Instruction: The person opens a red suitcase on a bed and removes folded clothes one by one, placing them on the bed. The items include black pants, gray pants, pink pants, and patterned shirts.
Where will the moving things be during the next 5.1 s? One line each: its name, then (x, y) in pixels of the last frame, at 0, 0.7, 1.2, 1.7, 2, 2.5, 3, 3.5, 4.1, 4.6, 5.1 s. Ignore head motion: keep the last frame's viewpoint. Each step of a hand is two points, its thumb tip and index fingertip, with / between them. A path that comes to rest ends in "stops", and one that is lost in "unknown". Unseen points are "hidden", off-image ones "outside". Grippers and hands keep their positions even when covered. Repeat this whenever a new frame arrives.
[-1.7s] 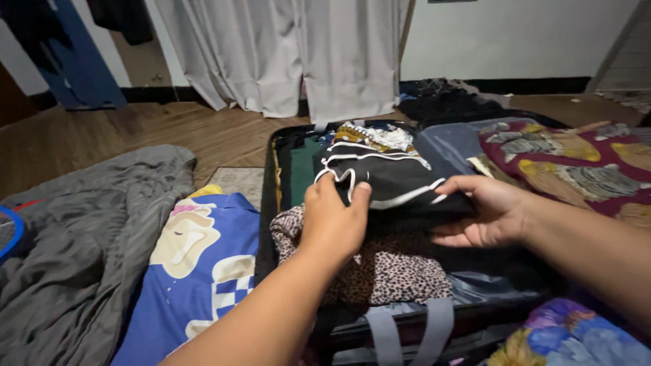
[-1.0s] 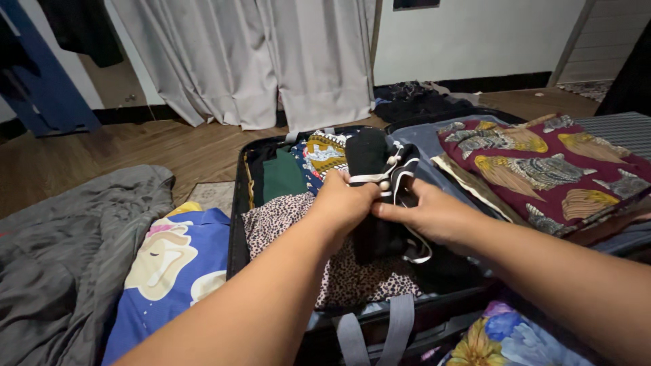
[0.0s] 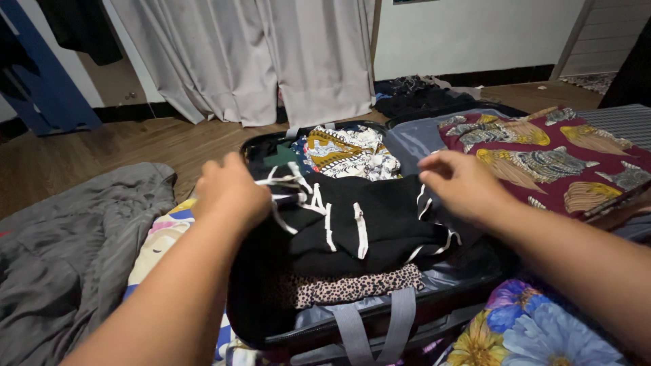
black shirt with white piping: (358, 224) (310, 220) (294, 213) (287, 203) (298, 202) (299, 206) (275, 214) (272, 213) (276, 219) (275, 214) (365, 178)
left hand: (263, 187)/(233, 160) (206, 187)/(201, 186) (187, 144)/(205, 144) (197, 141)/(216, 140) (219, 116)/(232, 117) (174, 163)/(198, 149) (151, 179)/(201, 196) (105, 190)/(99, 188) (215, 228)/(251, 277) (211, 187)/(196, 175) (395, 205)/(403, 157)
right hand: (423, 177)/(421, 169) (405, 206)/(397, 205) (391, 204)/(388, 210) (369, 171)/(360, 178) (385, 141)/(363, 155) (300, 99)/(286, 109) (290, 224)/(276, 213) (297, 223)/(284, 211) (299, 223)/(285, 213) (315, 186)/(301, 192) (409, 142)/(378, 142)

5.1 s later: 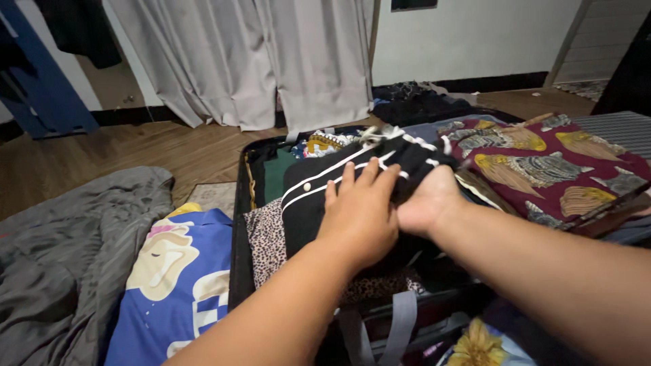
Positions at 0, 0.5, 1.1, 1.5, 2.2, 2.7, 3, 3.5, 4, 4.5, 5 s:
black shirt with white piping: (361, 183) (381, 221) (366, 224) (362, 227) (355, 226) (350, 214) (367, 190) (481, 103) (549, 146) (544, 145) (558, 151)
left hand: (391, 209)/(398, 162) (379, 194)/(369, 172) (371, 247)/(348, 197) (375, 250)/(349, 198) (333, 208)/(294, 184) (333, 195)/(320, 206) (359, 150)/(356, 164) (439, 125)/(409, 108) (491, 156)/(468, 133) (508, 187)/(487, 155) (510, 202)/(496, 167)
right hand: (405, 147)/(374, 147) (476, 155)/(427, 171) (345, 216)/(345, 184) (358, 218)/(358, 189) (368, 214)/(361, 202) (342, 241)/(349, 197) (357, 229)/(382, 167) (504, 59)/(488, 66) (606, 181)/(607, 142) (600, 140)/(648, 142) (514, 155)/(530, 130)

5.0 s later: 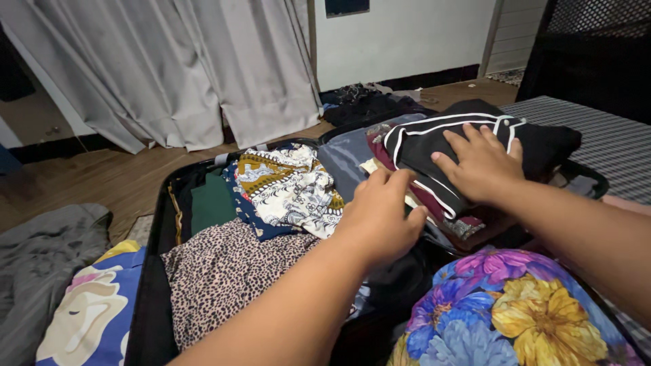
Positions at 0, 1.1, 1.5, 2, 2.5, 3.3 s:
black shirt with white piping: (470, 153) (446, 158) stops
white and mustard patterned shirt: (288, 188) (288, 188) (275, 175) (274, 175) (286, 218) (284, 267)
left hand: (423, 213)/(410, 177) (263, 225)/(245, 192) (241, 240)/(223, 210) (236, 229)/(223, 204) (253, 208)/(244, 187) (276, 234)/(262, 194)
right hand: (436, 158)/(450, 131) (290, 212)/(299, 186) (269, 224)/(282, 204) (270, 209)/(276, 208) (254, 294)/(264, 290) (301, 237)/(315, 233)

